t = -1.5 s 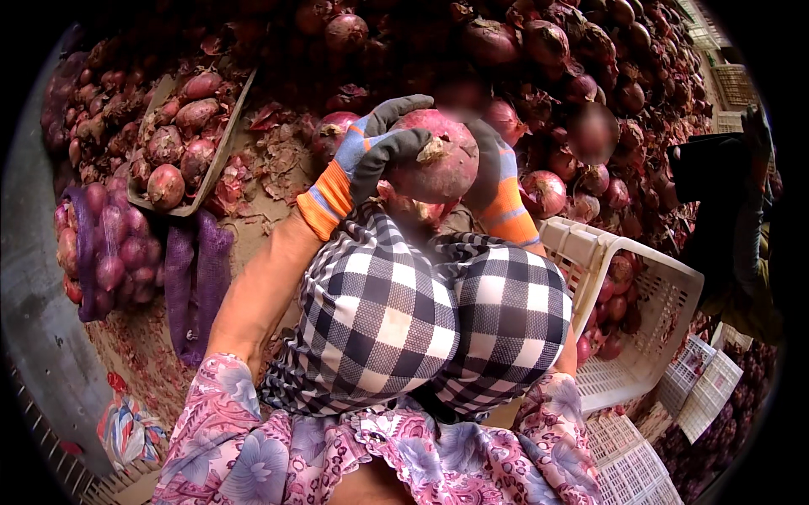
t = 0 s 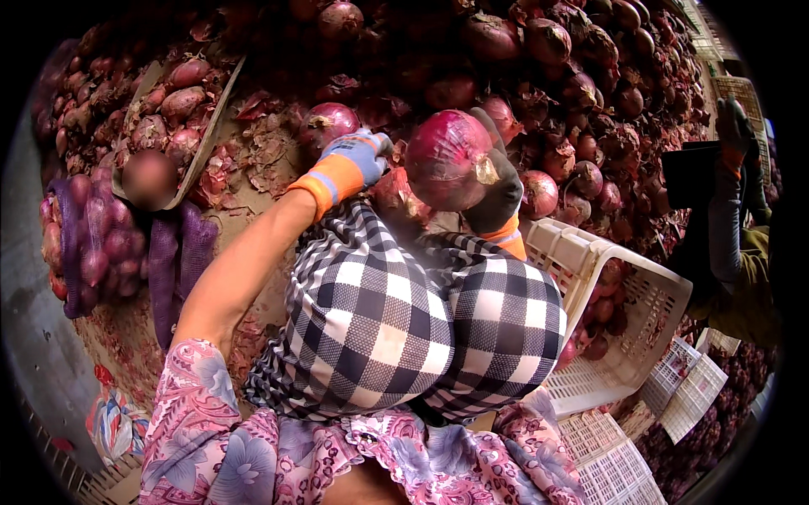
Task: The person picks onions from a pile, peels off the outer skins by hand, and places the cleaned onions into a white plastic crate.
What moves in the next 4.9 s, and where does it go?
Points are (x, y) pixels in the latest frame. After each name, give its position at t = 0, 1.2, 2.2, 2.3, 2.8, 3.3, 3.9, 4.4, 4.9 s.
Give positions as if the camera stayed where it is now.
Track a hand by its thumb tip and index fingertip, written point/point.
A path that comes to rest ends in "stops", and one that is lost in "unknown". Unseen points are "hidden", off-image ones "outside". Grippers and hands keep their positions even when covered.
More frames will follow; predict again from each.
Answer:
large red onion: (449, 160) (260, 163) (50, 254) stops
large red onion: hidden hidden (160, 131) (153, 129) (111, 190) (14, 283) hidden hidden hidden
left hand: (390, 158)/(389, 144) (230, 164)/(244, 145) (74, 263)/(57, 272) (73, 273)/(57, 276) (85, 291)/(79, 275) (85, 303)/(77, 295) (79, 299)/(67, 287) (81, 280)/(72, 259) (411, 111)/(416, 72)
right hand: (500, 159)/(477, 117) (417, 134)/(404, 131) (154, 92)/(153, 102) (142, 95)/(145, 103) (98, 165)/(102, 169) unknown

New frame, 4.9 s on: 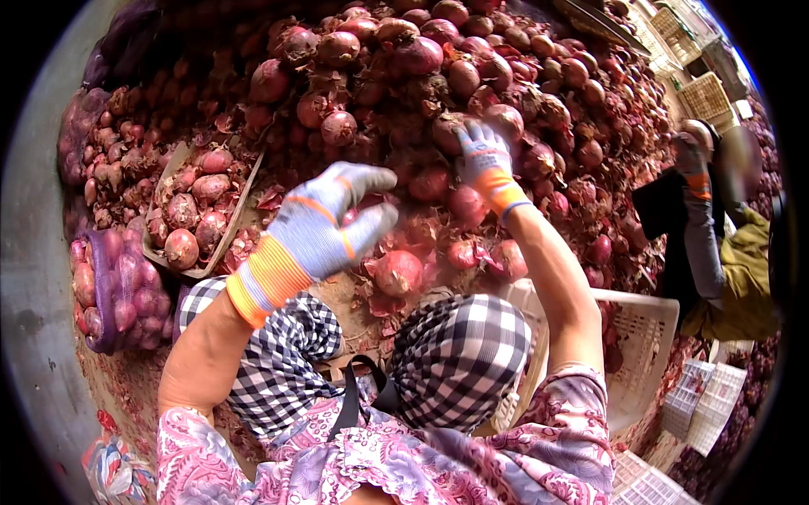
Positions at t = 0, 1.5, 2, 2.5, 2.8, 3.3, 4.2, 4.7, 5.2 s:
red onion with pale root patch: (453, 133) (369, 169) (394, 203) (600, 362) (571, 382) hidden hidden hidden hidden
red onion: hidden hidden hidden (533, 228) (533, 228) (528, 230) (384, 187) (383, 172) (486, 244)
left hand: (381, 215)/(385, 188) (350, 123)/(366, 106) (394, 147)/(407, 145) (400, 172)/(405, 174) (380, 168)/(385, 172) (358, 169)/(370, 178) (355, 146)/(363, 151) (347, 126)/(379, 118) (415, 187)/(414, 190)
right hand: (462, 157)/(458, 127) (412, 206)/(424, 139) (420, 185)/(422, 153) (633, 339)/(627, 331) (576, 231)/(574, 219) (529, 245)/(520, 214) (393, 193)/(384, 167) (420, 204)/(420, 188) (507, 266)/(511, 241)

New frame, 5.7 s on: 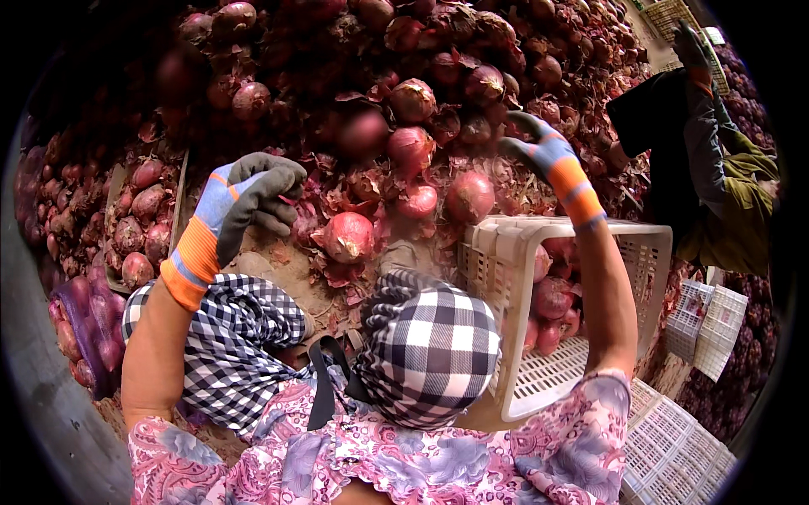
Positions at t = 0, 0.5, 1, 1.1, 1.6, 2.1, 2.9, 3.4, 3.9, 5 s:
red onion with dry brown skin: (477, 131) (447, 134) (282, 183) (279, 199) (284, 215) (242, 171) (73, 192) hidden hidden hidden
red onion with loose skin: (411, 149) (411, 149) (411, 149) (411, 149) (411, 149) (389, 113) (443, 154) (478, 153) (259, 145) (236, 167)
left hand: (280, 169)/(290, 176) (277, 180)/(287, 192) (289, 173)/(294, 149) (270, 180)/(288, 164) (277, 201)/(289, 181) (181, 142)/(209, 123) (77, 188)/(72, 187) (128, 186)/(123, 176) (171, 135)/(213, 131) (208, 120)/(239, 101)
right hand: (504, 141)/(508, 118) (456, 149)/(469, 128) (334, 175)/(310, 171) (368, 169)/(369, 174) (444, 146)/(448, 136) (382, 138)/(387, 96) (439, 138)/(440, 119) (477, 150)/(471, 139) (267, 130)/(274, 108) (275, 138)/(244, 100)

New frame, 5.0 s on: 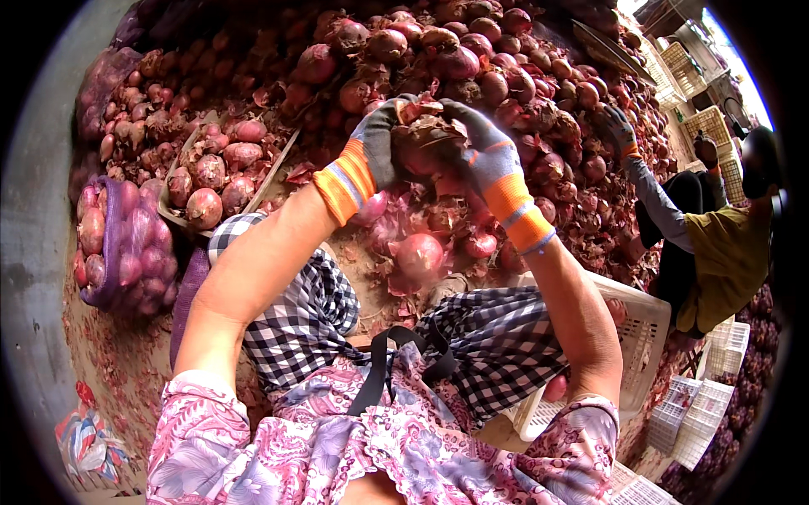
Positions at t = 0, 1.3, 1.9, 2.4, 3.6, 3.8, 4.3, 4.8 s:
red onion with loose skin: (427, 145) (412, 133) (395, 156) (382, 89) hidden hidden hidden hidden
glossy purple onion: (369, 206) (369, 206) (369, 206) (369, 206) (369, 206) (369, 206) (368, 184) (403, 182)
round red onion: (498, 178) (498, 178) (498, 178) (498, 178) (498, 178) (498, 178) (484, 194) (484, 197)
left hand: (410, 105)/(433, 106) (396, 116)/(412, 87) (376, 111)/(392, 109) (345, 54)/(354, 58) (246, 105)/(240, 92) (340, 180)/(350, 156) (381, 199)/(366, 166) (394, 169)/(404, 163)
right hand: (454, 142)/(446, 108) (468, 139)/(467, 104) (427, 145)/(420, 112) (435, 90)/(419, 74) (475, 202)/(475, 196) (427, 236)/(426, 228) (466, 206)/(469, 185) (405, 204)/(423, 161)

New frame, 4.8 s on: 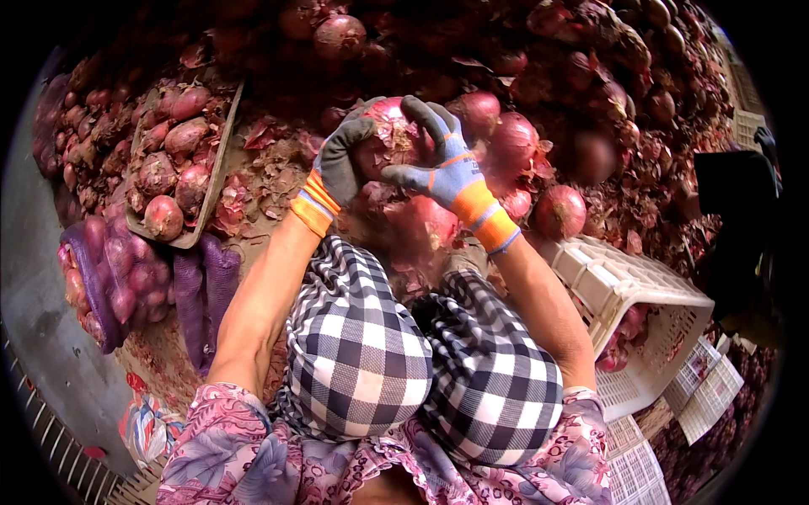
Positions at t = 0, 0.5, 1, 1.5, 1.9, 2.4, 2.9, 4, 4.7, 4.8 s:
oval red onion: (474, 114) (474, 114) (474, 114) (474, 114) (473, 99) (412, 130) (468, 200) hidden hidden hidden
round red onion: (512, 141) (512, 141) (516, 137) (528, 149) (546, 158) stops
round red onion: (339, 37) (339, 37) (339, 37) (339, 37) (339, 37) (339, 37) (339, 37) (339, 37) (397, 96) (443, 120)
left hand: (367, 122)/(386, 103) (341, 116)/(357, 105) (385, 162)/(396, 133) (377, 154)/(372, 132) (378, 159)/(371, 130) (407, 121)/(410, 87) (440, 148)/(452, 145) (365, 78)/(322, 52) (370, 79)/(450, 102) (409, 96)/(493, 137)
right hand: (390, 176)/(411, 102) (433, 174)/(431, 162) (520, 154)/(545, 133) (537, 134)/(549, 123) (457, 107)/(502, 88) (466, 136)/(458, 125) (495, 174)/(493, 138) (578, 329)/(626, 310) (566, 291)/(633, 253) (514, 265)/(613, 206)

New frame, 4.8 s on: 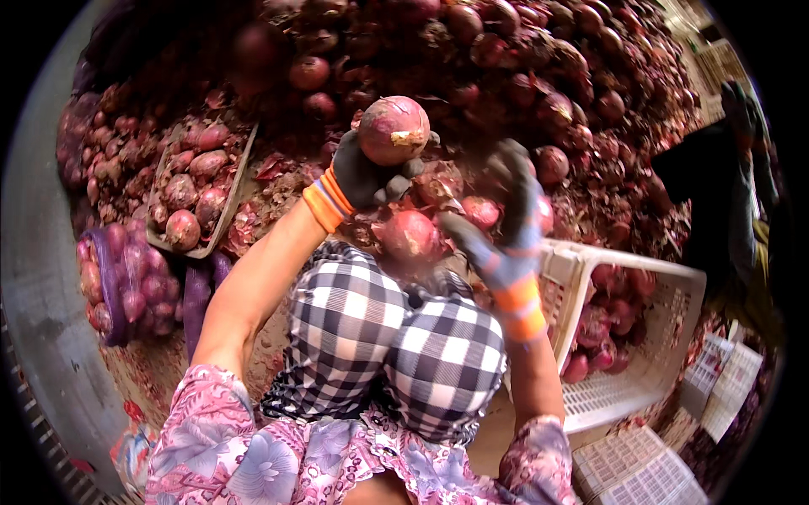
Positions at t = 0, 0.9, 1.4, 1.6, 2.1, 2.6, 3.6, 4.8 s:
round red onion: (393, 130) (606, 294) hidden hidden hidden hidden hidden hidden
round red onion: (308, 72) (308, 72) (308, 72) (308, 72) (317, 95) (400, 164) (423, 197) hidden
small red onion: (319, 106) (319, 106) (319, 106) (319, 106) (319, 106) (319, 106) (319, 106) (304, 126)
left hand: (370, 118)/(431, 139) (417, 175)/(420, 181) (375, 154)/(370, 146) (319, 100)/(285, 94) (296, 78)/(321, 78) (401, 162)/(402, 134) (410, 167)/(419, 163) (319, 145)/(303, 127)
right hand: (453, 219)/(514, 153) (606, 291)/(623, 294) (610, 285)/(620, 274) (554, 276)/(588, 243) (565, 266)/(608, 244) (395, 192)/(420, 115) (444, 188)/(452, 157) (562, 281)/(585, 247)

